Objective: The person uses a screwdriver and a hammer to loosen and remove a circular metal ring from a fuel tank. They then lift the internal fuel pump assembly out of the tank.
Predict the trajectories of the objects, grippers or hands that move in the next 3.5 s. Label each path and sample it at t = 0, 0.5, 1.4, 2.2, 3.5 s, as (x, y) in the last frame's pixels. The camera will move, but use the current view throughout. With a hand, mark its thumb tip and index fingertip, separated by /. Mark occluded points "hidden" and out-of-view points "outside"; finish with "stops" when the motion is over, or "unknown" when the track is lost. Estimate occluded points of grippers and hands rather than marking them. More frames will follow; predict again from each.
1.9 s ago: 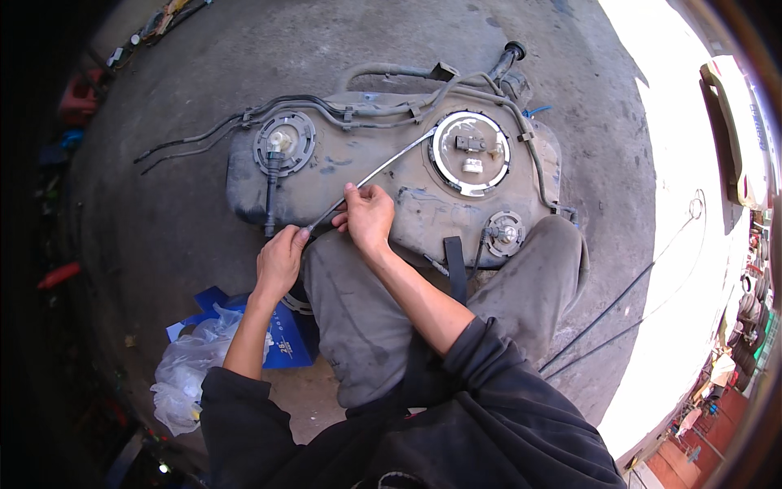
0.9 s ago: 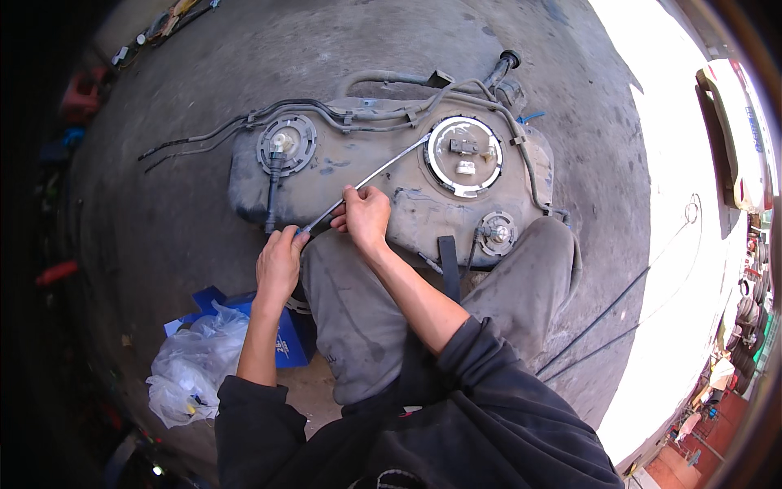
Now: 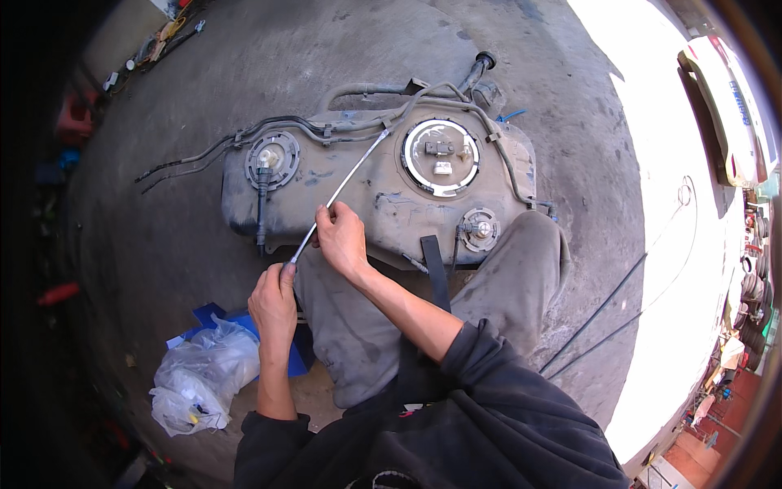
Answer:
long flat screwdriver with blue handle: (323, 214) (535, 196) (512, 191) (511, 184) (516, 111)
left hand: (290, 266)/(284, 265) (412, 195)/(398, 178) (419, 149)/(392, 137) (447, 146)/(424, 143) (447, 152)/(433, 148)
right hand: (320, 206)/(323, 222) (546, 208)/(546, 213) (523, 201)/(528, 208) (523, 197)/(530, 202) (515, 110)/(534, 112)

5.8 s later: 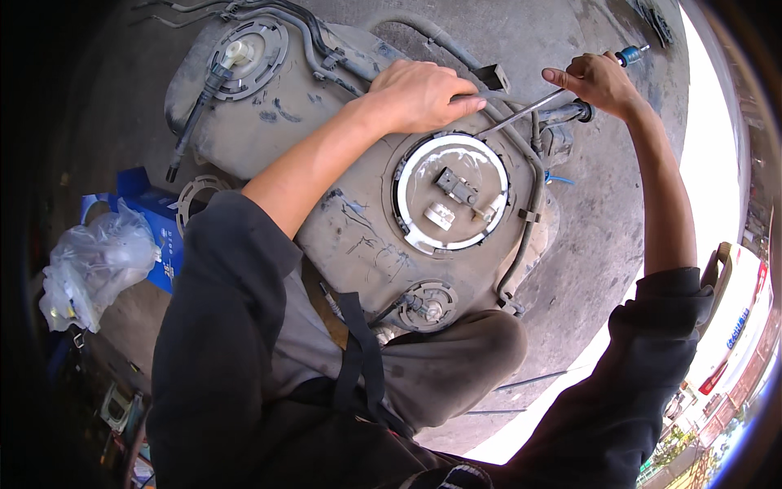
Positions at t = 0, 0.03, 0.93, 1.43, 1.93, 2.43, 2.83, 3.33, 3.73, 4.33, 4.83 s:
long flat screwdriver with blue handle: (562, 90) (561, 91) (559, 78) (547, 97) (544, 98) (601, 126) (583, 151) (581, 180) (584, 184) (579, 181) (598, 169)
left hand: (481, 107)/(467, 97) (480, 107)/(466, 97) (479, 105)/(462, 100) (486, 106)/(452, 102) (490, 110)/(456, 104) (489, 106)/(453, 101) (483, 105)/(450, 101) (475, 130)/(469, 105) (476, 139)/(465, 107) (470, 128)/(469, 105) (468, 129)/(469, 108)
right hand: (545, 80)/(576, 93) (543, 77)/(574, 91) (553, 52)/(567, 65) (548, 77)/(554, 87) (543, 78)/(548, 88) (607, 100)/(616, 119) (593, 124)/(601, 149) (586, 144)/(598, 171) (590, 148)/(600, 169) (588, 146)/(595, 167) (623, 122)/(625, 152)

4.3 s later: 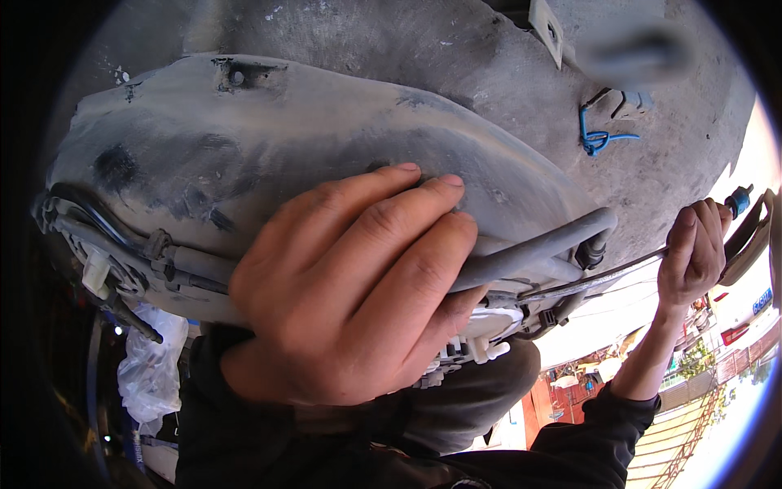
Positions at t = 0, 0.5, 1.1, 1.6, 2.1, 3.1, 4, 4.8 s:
long flat screwdriver with blue handle: (648, 258) (671, 316) (683, 290) (563, 354) (531, 354) (496, 343) (495, 327) (482, 328)
left hand: (457, 271)/(453, 215) (448, 284)/(451, 232) (455, 284)/(454, 227) (481, 197)/(445, 138) (463, 292)/(479, 261) (452, 280)/(469, 258) (456, 288)/(468, 278) (463, 275)/(481, 267)
right hand: (685, 204)/(680, 234) (749, 283)/(724, 295) (765, 200)/(735, 259) (569, 366)/(567, 375) (526, 354)/(530, 346) (491, 346)/(495, 341) (493, 332)/(496, 329) (471, 332)/(480, 327)

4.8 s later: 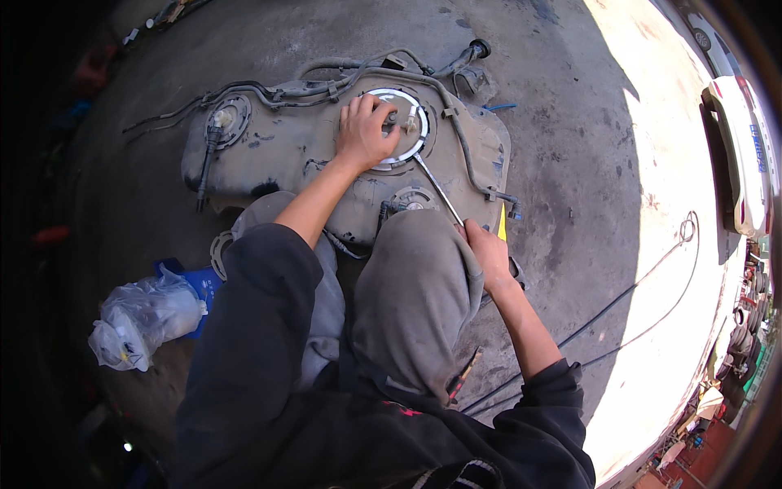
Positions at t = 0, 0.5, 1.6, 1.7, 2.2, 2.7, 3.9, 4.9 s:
long flat screwdriver with blue handle: (466, 229) (460, 227) (496, 218) (493, 211) (476, 209) (483, 203) (495, 199) (398, 296)
left hand: (396, 129)/(395, 110) (393, 130)/(391, 113) (391, 129)/(389, 110) (389, 129)/(388, 111) (390, 130)/(388, 113) (474, 209)/(479, 195) (489, 205)/(483, 200) (387, 284)/(395, 274)
right hand: (456, 232)/(468, 238) (481, 281)/(489, 283) (511, 258)/(521, 272) (509, 249)/(521, 263) (489, 245)/(497, 256) (500, 238)/(512, 247) (516, 233)/(532, 246) (391, 354)/(403, 347)

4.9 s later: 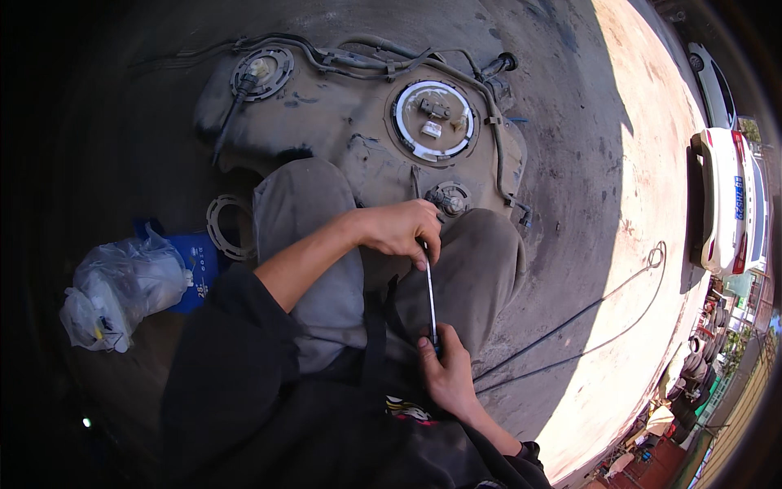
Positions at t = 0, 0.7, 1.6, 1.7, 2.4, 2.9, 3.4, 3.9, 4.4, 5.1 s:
long flat screwdriver with blue handle: (430, 281) (370, 257) (350, 224) (354, 218) (350, 221) (350, 230) (346, 212) (346, 212) (345, 210) (519, 232)
left hand: (421, 269)/(428, 260) (371, 245)/(381, 222) (312, 268)/(310, 261) (317, 270)/(308, 267) (323, 266)/(311, 265) (323, 274)/(315, 273) (324, 266)/(318, 262) (329, 266)/(325, 262) (327, 264)/(325, 259) (482, 295)/(486, 273)
right hand: (421, 338)/(427, 332) (336, 298)/(345, 294) (322, 241)/(325, 251) (328, 234)/(325, 245) (342, 222)/(332, 233) (339, 231)/(329, 242) (337, 216)/(327, 231) (338, 219)/(332, 232) (335, 216)/(330, 227) (516, 263)/(509, 267)

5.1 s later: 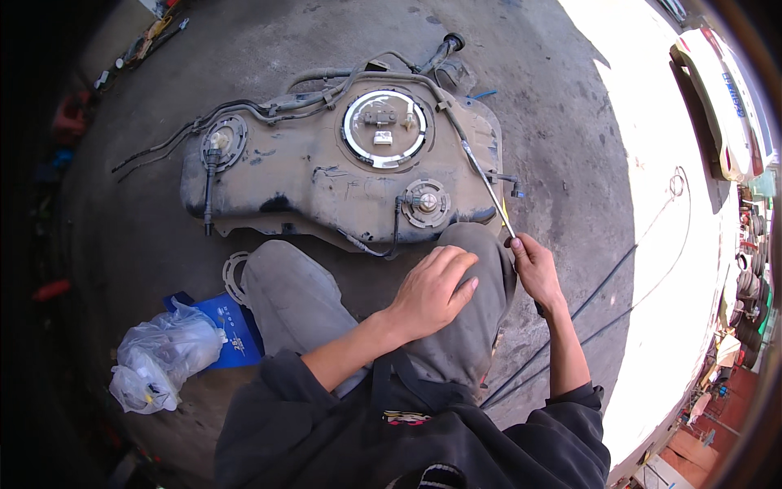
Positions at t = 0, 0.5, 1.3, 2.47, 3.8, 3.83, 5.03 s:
long flat screwdriver with blue handle: (499, 208) (472, 207) (489, 220) (559, 261) stops
curved pry tool with dark gray handle: hidden (526, 249) (526, 249) (511, 277) (415, 93) (420, 95) (440, 103)
left hand: (475, 284)/(473, 261) (468, 212)/(464, 202) (477, 220)/(475, 217) (399, 135)/(390, 112) (360, 19)/(385, 38) (369, 19)/(395, 40) (435, 13)/(448, 52)
right hand: (513, 239)/(510, 246) (480, 234)/(482, 236) (490, 245)/(491, 240) (511, 275)/(510, 280) (461, 101)/(463, 120) (460, 100)/(463, 119) (462, 104)/(466, 125)

